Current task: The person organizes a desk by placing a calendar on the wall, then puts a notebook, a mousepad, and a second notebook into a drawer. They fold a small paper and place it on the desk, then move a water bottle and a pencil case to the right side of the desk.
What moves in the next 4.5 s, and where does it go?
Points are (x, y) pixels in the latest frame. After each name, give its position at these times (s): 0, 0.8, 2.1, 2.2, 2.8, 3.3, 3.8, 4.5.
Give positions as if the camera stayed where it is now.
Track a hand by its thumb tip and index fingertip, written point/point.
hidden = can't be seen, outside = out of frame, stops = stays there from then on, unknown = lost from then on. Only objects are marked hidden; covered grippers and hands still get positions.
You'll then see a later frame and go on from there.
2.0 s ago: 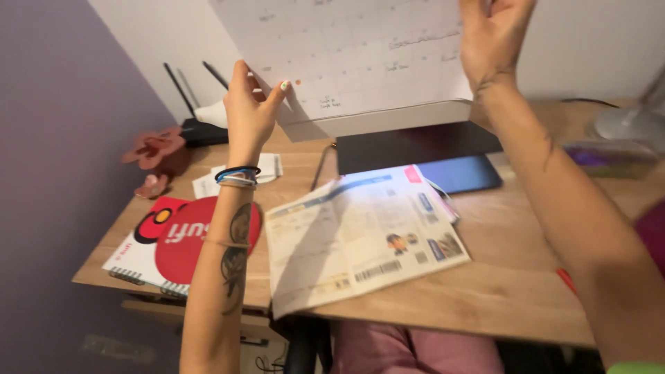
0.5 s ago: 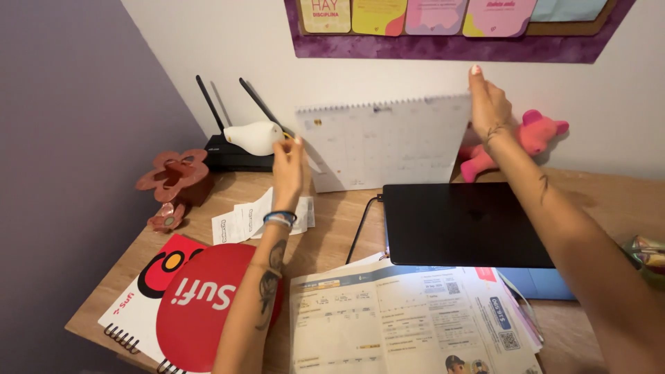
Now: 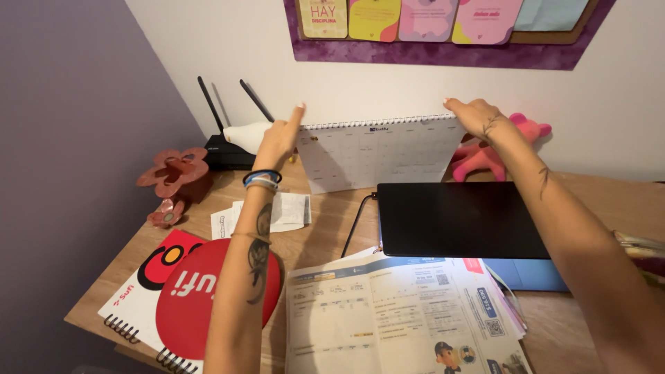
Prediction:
white spiral calendar: (378, 154) (362, 156) (366, 147) (366, 153) (362, 153) (372, 166) (392, 164) (380, 129)
left hand: (313, 103)/(301, 134) (295, 125)/(291, 117) (291, 141)/(285, 116) (294, 147)/(288, 122) (282, 151)/(281, 149) (286, 123)/(283, 113) (309, 160)/(314, 158) (327, 110)/(344, 89)
right hand: (440, 104)/(463, 115) (432, 104)/(437, 110) (437, 132)/(443, 108) (439, 139)/(443, 114) (421, 167)/(440, 128) (434, 131)/(457, 110) (449, 105)/(449, 86) (438, 110)/(421, 96)

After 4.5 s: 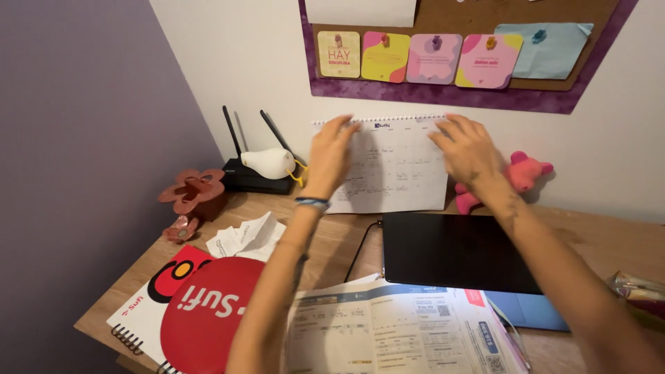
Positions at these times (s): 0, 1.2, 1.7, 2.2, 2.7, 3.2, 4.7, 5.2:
white spiral calendar: (390, 166) (384, 168) (393, 161) (396, 156) (395, 144) stops
printed utility bill: (397, 332) (397, 332) (397, 332) (397, 332) (397, 332) (397, 332) outside outside
left hand: (340, 145)/(358, 126) (347, 210)/(319, 193) (344, 197)/(328, 178) (340, 189)/(334, 178) (342, 187)/(338, 181) (325, 300)/(340, 278) outside outside
right hand: (448, 149)/(431, 135) (430, 198)/(442, 182) (431, 195)/(444, 181) (448, 198)/(455, 183) (446, 232)/(454, 202) (415, 321)/(406, 277) outside outside

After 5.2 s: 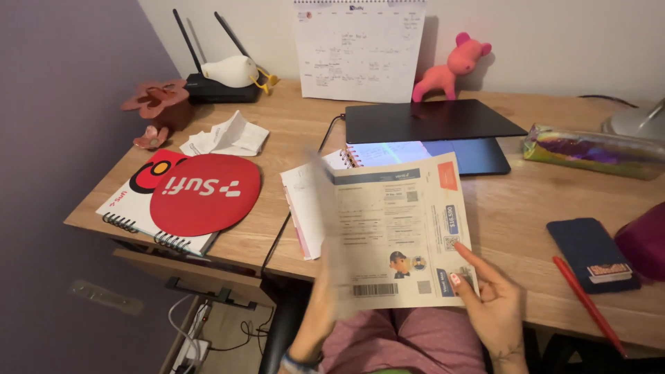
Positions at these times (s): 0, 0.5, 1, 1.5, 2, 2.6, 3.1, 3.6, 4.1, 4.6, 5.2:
printed utility bill: (393, 234) (411, 246) (413, 245) (222, 206) (209, 353) (228, 293) (199, 263) (192, 234) hidden hidden hidden
left hand: (341, 269)/(332, 237) (368, 261)/(373, 238) (378, 274)/(384, 247) (209, 264)/(193, 243) outside/(135, 362) (165, 359)/(160, 340) (174, 291)/(130, 296) (192, 246)/(143, 245) (224, 249)/(168, 242) (236, 253)/(176, 248) (167, 265)/(128, 256)
right hand: (452, 277)/(459, 246) (444, 278)/(456, 241) (447, 281)/(488, 226) (357, 328)/(347, 292) (241, 344)/(231, 329) (205, 301)/(215, 288) (227, 289)/(213, 271) (248, 301)/(235, 267) (257, 300)/(248, 258) (261, 303)/(256, 257) (239, 321)/(225, 292)

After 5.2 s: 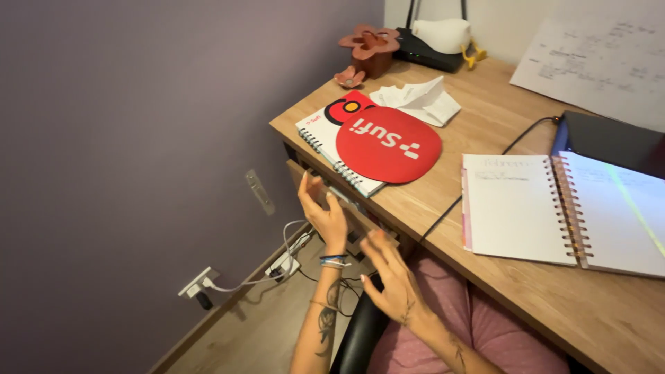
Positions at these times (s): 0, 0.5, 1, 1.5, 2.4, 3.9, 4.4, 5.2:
red and white spiral notebook: (331, 135) (331, 135) (331, 135) (342, 139) (304, 195) (277, 224) (292, 211) (320, 180)
round red Sufi mousepad: (388, 143) (390, 140) (412, 160) stops
left hand: (328, 194)/(307, 173) (392, 178)/(391, 157) (358, 193)/(364, 173) (351, 180)/(337, 177) (285, 225)/(269, 210) (254, 259)/(233, 247) (265, 240)/(251, 229) (326, 180)/(313, 176)
right hand: (364, 272)/(365, 241) (385, 274)/(376, 273) (405, 240)/(401, 225) (390, 235)/(394, 206) (384, 234)/(401, 201) (336, 228)/(337, 207) (351, 232)/(355, 203) (363, 237)/(368, 210)

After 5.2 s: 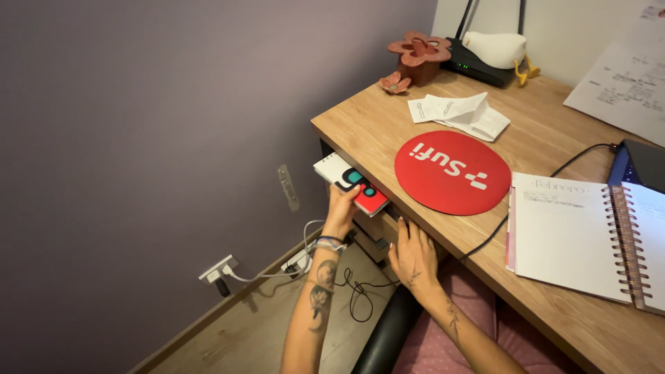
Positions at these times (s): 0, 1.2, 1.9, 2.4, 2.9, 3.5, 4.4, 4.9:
red and white spiral notebook: (353, 184) (345, 168) hidden hidden hidden hidden hidden hidden
round red Sufi mousepad: (452, 171) (452, 171) (452, 171) (448, 172) (432, 172) (314, 215) (366, 195) (368, 188)
left hand: (360, 185)/(347, 179) (388, 203)/(381, 196) (373, 201)/(372, 189) (418, 159)/(395, 145) (399, 178)/(385, 153) (290, 238)/(270, 225) (346, 213)/(343, 199) (360, 197)/(353, 174)
right hand: (393, 247)/(401, 220) (392, 249)/(399, 210) (406, 250)/(429, 206) (430, 250)/(454, 210) (431, 253)/(448, 213) (413, 259)/(421, 225) stops

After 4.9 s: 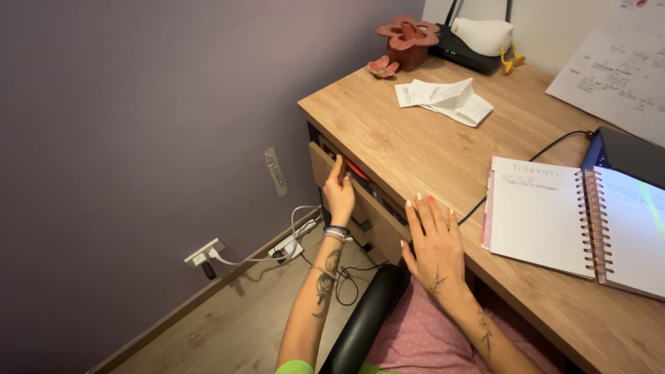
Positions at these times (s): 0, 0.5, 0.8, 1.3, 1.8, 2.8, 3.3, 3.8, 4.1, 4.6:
open spiral planner with ribbon: (595, 223) (595, 223) (595, 223) (595, 223) (595, 223) (596, 232) (560, 275) (565, 280) (564, 278) (571, 278)
left hand: (349, 179)/(342, 156) (364, 201)/(359, 177) (372, 192)/(365, 173) (359, 186)/(350, 158) (484, 212)/(493, 182) (537, 202)/(513, 154) (474, 226)/(471, 186) (580, 284)/(609, 266) (582, 324)/(601, 325) (504, 367)/(509, 360)
right hand: (402, 241)/(407, 203) (401, 241)/(406, 203) (402, 242)/(406, 203) (405, 245)/(416, 208) (520, 279)/(565, 249) (642, 326)/outside outside outside outside outside/(624, 366)

